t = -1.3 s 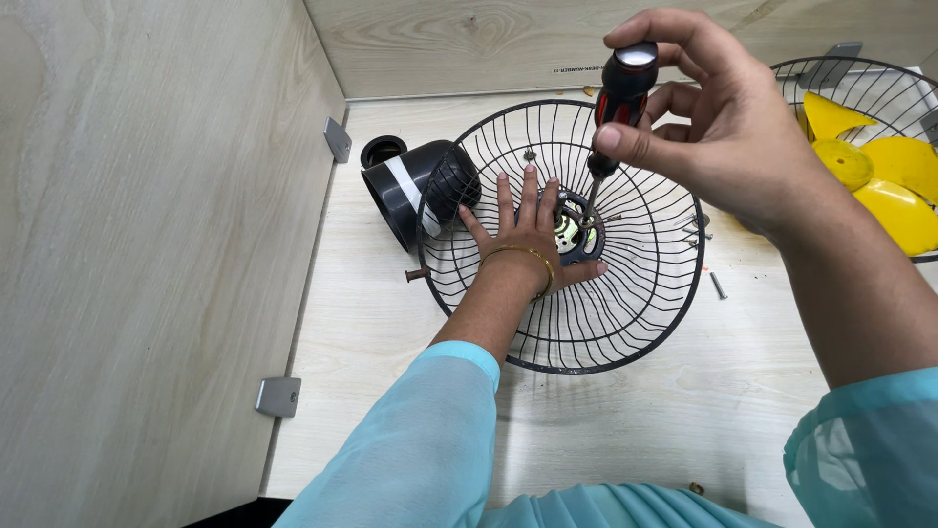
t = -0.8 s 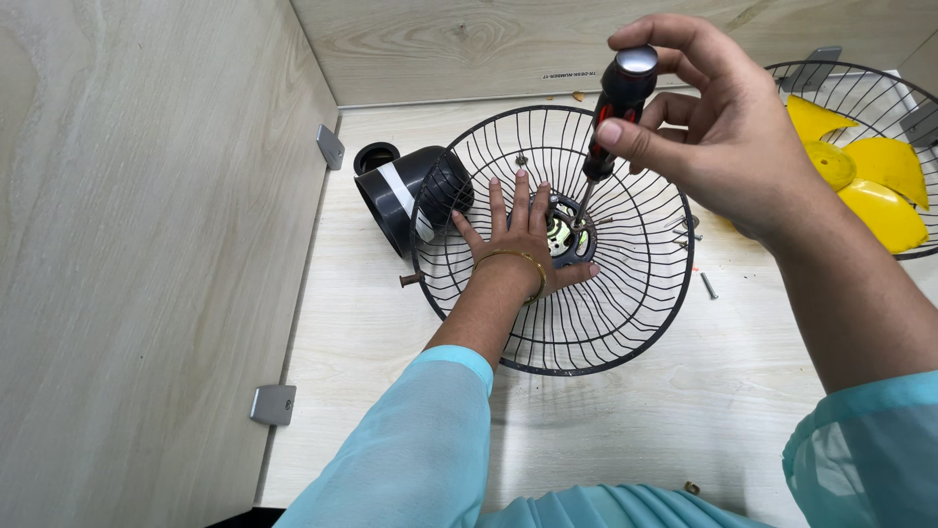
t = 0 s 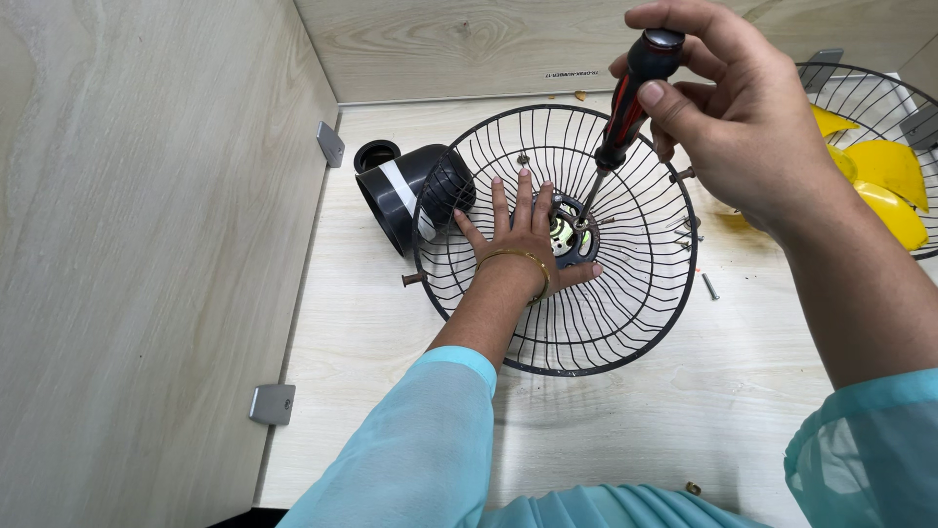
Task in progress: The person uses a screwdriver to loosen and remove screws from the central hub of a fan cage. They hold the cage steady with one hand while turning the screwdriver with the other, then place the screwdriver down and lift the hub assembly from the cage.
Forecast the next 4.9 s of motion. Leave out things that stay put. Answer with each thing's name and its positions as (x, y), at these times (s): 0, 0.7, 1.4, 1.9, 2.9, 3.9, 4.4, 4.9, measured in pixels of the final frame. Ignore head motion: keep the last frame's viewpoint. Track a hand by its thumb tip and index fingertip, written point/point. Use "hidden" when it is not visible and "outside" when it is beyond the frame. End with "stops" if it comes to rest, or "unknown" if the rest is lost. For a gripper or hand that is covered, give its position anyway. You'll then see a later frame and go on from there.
black and red screwdriver: (620, 129) (697, 80) (681, 255) (687, 250) (716, 108) (625, 159) (627, 159) (615, 154)
left hand: (603, 279)/(549, 187) (606, 279)/(549, 188) (586, 297)/(564, 187) (599, 287)/(554, 183) (594, 297)/(561, 187) (593, 299)/(559, 186) unknown
right hand: (647, 94)/(639, 24) (708, 26)/outside (578, 250)/(599, 242) (593, 248)/(605, 240) (761, 10)/(756, 6) (619, 115)/(651, 68) (618, 112)/(652, 73) (613, 134)/(630, 51)

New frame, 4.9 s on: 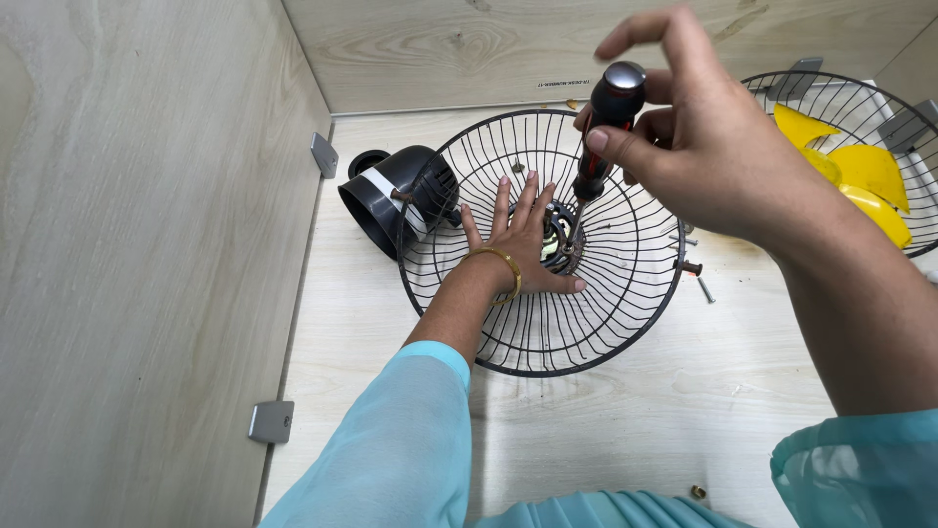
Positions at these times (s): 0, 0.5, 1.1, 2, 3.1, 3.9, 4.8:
left hand: (585, 298)/(549, 188) (587, 296)/(547, 185) (587, 295)/(547, 184) (590, 297)/(543, 177) (596, 291)/(541, 177) (600, 294)/(541, 182) (610, 291)/(542, 178)
right hand: (597, 134)/(610, 54) (587, 141)/(586, 79) (582, 142)/(596, 82) (581, 136)/(592, 80) (584, 154)/(596, 99) (597, 146)/(599, 84) (585, 151)/(582, 95)

